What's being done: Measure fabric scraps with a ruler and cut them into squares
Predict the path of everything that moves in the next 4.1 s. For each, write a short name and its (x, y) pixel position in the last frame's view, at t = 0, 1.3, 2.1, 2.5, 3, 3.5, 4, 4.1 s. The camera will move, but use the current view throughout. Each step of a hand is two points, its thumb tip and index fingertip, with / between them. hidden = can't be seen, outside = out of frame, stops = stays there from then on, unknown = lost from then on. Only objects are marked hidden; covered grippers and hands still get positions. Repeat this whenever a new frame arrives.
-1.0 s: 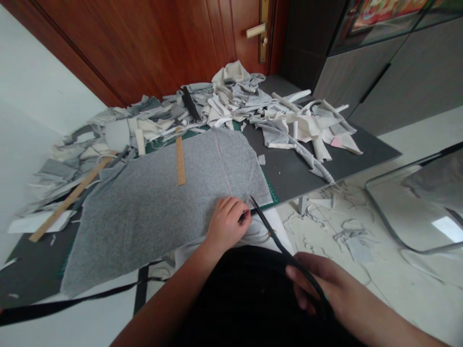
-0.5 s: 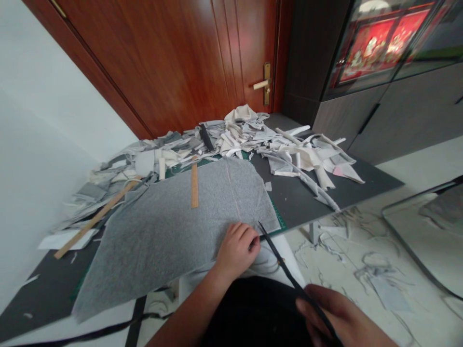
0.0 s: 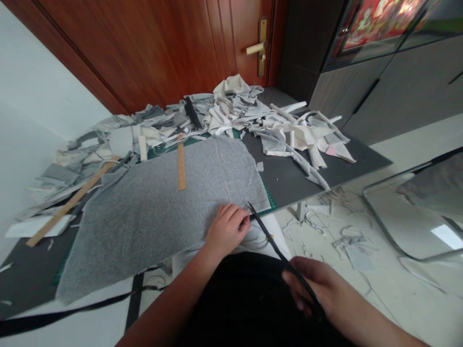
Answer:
black scissors: (275, 246) (275, 244) (271, 240) (270, 238) (266, 234) (263, 230) (260, 228) (259, 227)
right hand: (275, 273)/(293, 289) (274, 272)/(293, 284) (270, 264)/(287, 277) (269, 263)/(284, 274) (264, 257)/(280, 270) (260, 254)/(275, 266) (258, 245)/(272, 261) (256, 245)/(270, 259)

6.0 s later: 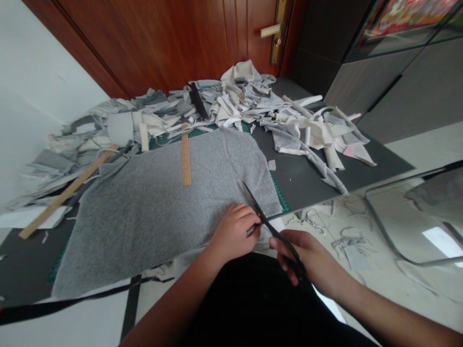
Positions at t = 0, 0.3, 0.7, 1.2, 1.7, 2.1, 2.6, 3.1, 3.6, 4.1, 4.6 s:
black scissors: (267, 223) (265, 222) (263, 220) (259, 213) (257, 210) (256, 206) (254, 201) (252, 197) (250, 193) (247, 189) (246, 187)
right hand: (264, 241)/(275, 254) (263, 239)/(273, 252) (260, 236)/(270, 248) (256, 229)/(265, 241) (253, 223)/(263, 236) (251, 218)/(262, 231) (248, 211)/(261, 227) (245, 206)/(258, 223) (245, 200)/(256, 219) (240, 195)/(253, 213) (237, 194)/(252, 210)

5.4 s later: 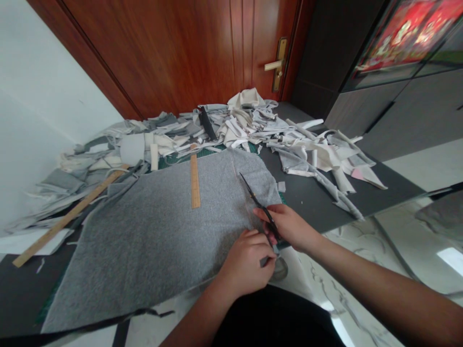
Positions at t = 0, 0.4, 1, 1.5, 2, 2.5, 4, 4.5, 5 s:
black scissors: (258, 202) (256, 198) (254, 194) (252, 190) (250, 186) (248, 180) (243, 169) (241, 166) (240, 162)
right hand: (251, 209)/(263, 227) (251, 206)/(262, 222) (248, 201)/(259, 214) (247, 195)/(256, 207) (243, 190)/(254, 201) (241, 181)/(251, 194) (238, 170)/(246, 183) (236, 167)/(244, 179) (233, 160)/(242, 175)

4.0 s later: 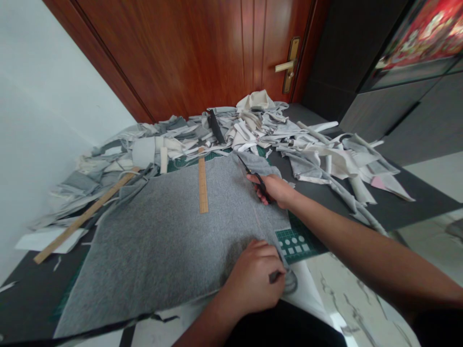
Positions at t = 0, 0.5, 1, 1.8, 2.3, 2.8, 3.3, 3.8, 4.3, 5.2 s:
black scissors: (252, 174) (251, 172) (249, 167) (245, 163) (242, 159) (241, 156) (250, 167) (326, 175) (355, 149) (334, 162)
left hand: (281, 275)/(285, 281) (281, 276)/(286, 282) (280, 276)/(284, 282) (280, 278)/(284, 284) (279, 278)/(283, 282) (279, 281)/(282, 284) (280, 276)/(283, 276) (285, 275)/(289, 266) (273, 257)/(280, 260) (270, 253)/(278, 235)
right hand: (246, 176)/(255, 189) (245, 173)/(253, 185) (242, 166)/(251, 180) (237, 161)/(245, 171) (234, 160)/(242, 167) (236, 159)/(240, 162) (248, 168)/(255, 181) (342, 175)/(337, 191) (344, 150)/(346, 166) (256, 164)/(249, 158)

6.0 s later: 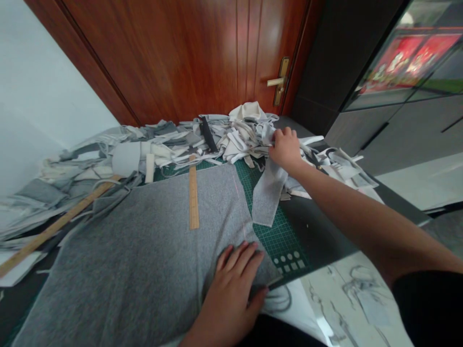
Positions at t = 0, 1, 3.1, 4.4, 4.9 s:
large gray fabric piece: (156, 251) (171, 270) (214, 257) (225, 222) (182, 109)
small gray fabric strip: (269, 188) (270, 168) stops
short wooden ruler: (194, 195) (194, 190) (218, 187) stops
left hand: (259, 289)/(266, 254) (202, 215)/(192, 201) (181, 247)/(166, 188) (37, 215)/(40, 205) outside
right hand: (274, 146)/(273, 140) (261, 308)/(239, 280) (181, 205)/(200, 204) (299, 68)/(308, 86) unknown

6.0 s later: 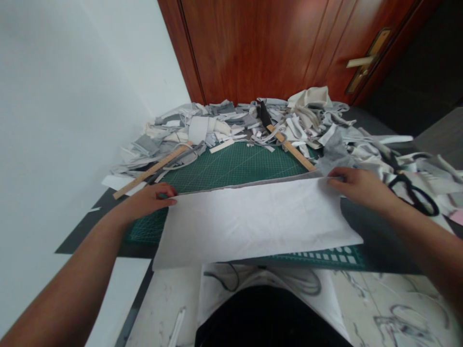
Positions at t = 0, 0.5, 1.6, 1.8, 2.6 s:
large gray fabric piece: (253, 217) (252, 219) (248, 222) (248, 221) (256, 198)
left hand: (178, 203)/(173, 202) (182, 205)/(180, 200) (178, 202)/(171, 201) (177, 202)/(169, 201) (93, 165)/(71, 159)
right hand: (326, 184)/(325, 184) (300, 195)/(293, 183) (300, 205)/(301, 200) (302, 205)/(304, 199) (390, 183)/(390, 178)

